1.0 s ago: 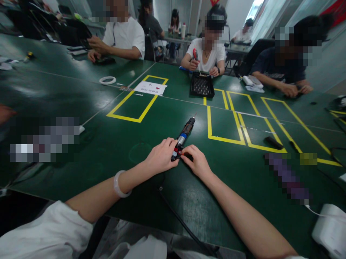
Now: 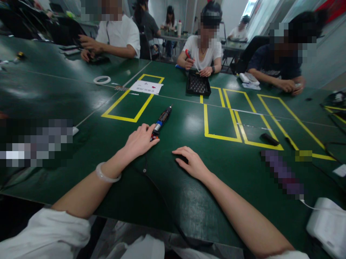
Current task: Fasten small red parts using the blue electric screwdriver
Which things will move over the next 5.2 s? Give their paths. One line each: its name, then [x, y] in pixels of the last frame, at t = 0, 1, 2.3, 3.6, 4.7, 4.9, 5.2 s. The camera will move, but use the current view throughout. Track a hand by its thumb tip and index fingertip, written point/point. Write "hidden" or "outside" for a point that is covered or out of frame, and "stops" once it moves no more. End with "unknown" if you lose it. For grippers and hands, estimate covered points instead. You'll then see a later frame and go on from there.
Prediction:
blue and black electric screwdriver: [159, 125] [127, 114] [126, 115] [161, 127] [179, 137] [179, 136] [159, 124]
small red part: hidden hidden [176, 152] [178, 151] [176, 151] [175, 149] [154, 135]
left hand: [159, 139]/[155, 126] [130, 122]/[126, 122] [176, 155]/[176, 152] [161, 145]/[158, 131] [178, 153]/[178, 138] [175, 151]/[176, 135] [160, 139]/[157, 124]
right hand: [177, 159]/[172, 154] [177, 159]/[172, 156] [178, 156]/[178, 152] [180, 154]/[180, 152] [182, 155]/[177, 153] [183, 154]/[178, 149] [186, 152]/[180, 149]

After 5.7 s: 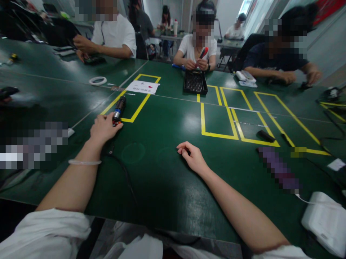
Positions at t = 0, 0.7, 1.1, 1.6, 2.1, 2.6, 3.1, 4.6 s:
blue and black electric screwdriver: [118, 113] [111, 112] [111, 112] [111, 112] [111, 112] [111, 112] [112, 112] [175, 135]
small red part: [119, 123] [126, 117] [175, 150] stops
left hand: [123, 123]/[114, 114] [130, 121]/[128, 120] [175, 147]/[180, 138] [176, 145]/[176, 146] [175, 149]/[176, 148] [134, 123]/[128, 112] [121, 126]/[111, 119] [174, 153]/[176, 137]

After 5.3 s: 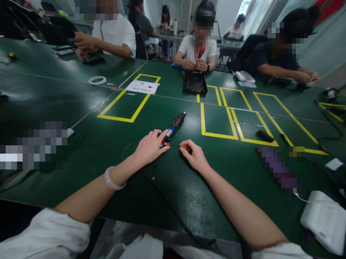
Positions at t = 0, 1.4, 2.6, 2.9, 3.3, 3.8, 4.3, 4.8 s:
blue and black electric screwdriver: [170, 132] [125, 112] [125, 112] [125, 112] [125, 112] [124, 112] [155, 123] [179, 135]
small red part: [167, 144] [159, 131] [183, 147] stops
left hand: [168, 146]/[168, 131] [157, 132]/[161, 129] [185, 148]/[184, 146] [184, 151]/[184, 148] [139, 123]/[132, 111] [131, 127]/[121, 119] [158, 138]/[153, 127] [178, 152]/[177, 138]

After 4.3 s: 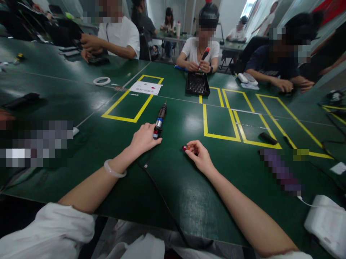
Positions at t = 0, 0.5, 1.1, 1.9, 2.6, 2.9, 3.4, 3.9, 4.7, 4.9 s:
blue and black electric screwdriver: [159, 123] [184, 135] [185, 137] [173, 130] [133, 113] stops
small red part: [184, 148] [184, 149] [183, 150] [168, 140] [133, 122] [150, 132] [186, 152] [188, 151] [184, 152] [184, 152]
left hand: [161, 138]/[156, 128] [180, 152]/[180, 138] [182, 154]/[182, 140] [170, 142]/[169, 128] [136, 123]/[128, 117] [137, 120]/[134, 119] [190, 147]/[192, 142] [188, 150]/[186, 149] [136, 126]/[129, 117] [138, 127]/[132, 119]

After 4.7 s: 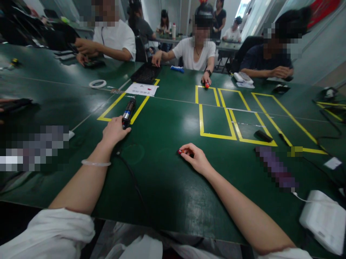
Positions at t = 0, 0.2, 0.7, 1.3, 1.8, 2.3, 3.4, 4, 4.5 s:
blue and black electric screwdriver: [127, 115] [129, 115] [161, 127] [182, 137] [183, 137] [161, 127] [130, 115] stops
small red part: [180, 152] [179, 152] [179, 151] [181, 151] [179, 151] [157, 137] hidden [181, 152] [183, 150]
left hand: [132, 128]/[125, 119] [134, 129]/[128, 121] [162, 143]/[160, 129] [179, 155]/[182, 139] [182, 152]/[181, 136] [161, 139]/[158, 126] [136, 125]/[133, 125] [186, 148]/[187, 143] [184, 151]/[182, 149]

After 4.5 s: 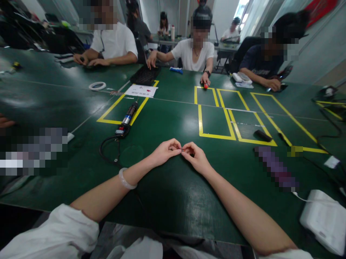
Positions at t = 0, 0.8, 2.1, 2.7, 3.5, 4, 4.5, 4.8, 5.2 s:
blue and black electric screwdriver: [127, 119] [127, 119] [155, 126] [179, 138] [179, 136] [148, 123] [122, 117] stops
small red part: [181, 150] [181, 151] [179, 152] [179, 151] [175, 150] [146, 132] [120, 128] [132, 128] [146, 129]
left hand: [183, 152]/[181, 149] [162, 136]/[164, 133] [157, 141]/[152, 130] [178, 156]/[179, 139] [177, 151]/[176, 135] [149, 134]/[144, 122] [125, 129]/[118, 119] [124, 128]/[117, 127] [146, 126]/[147, 126]

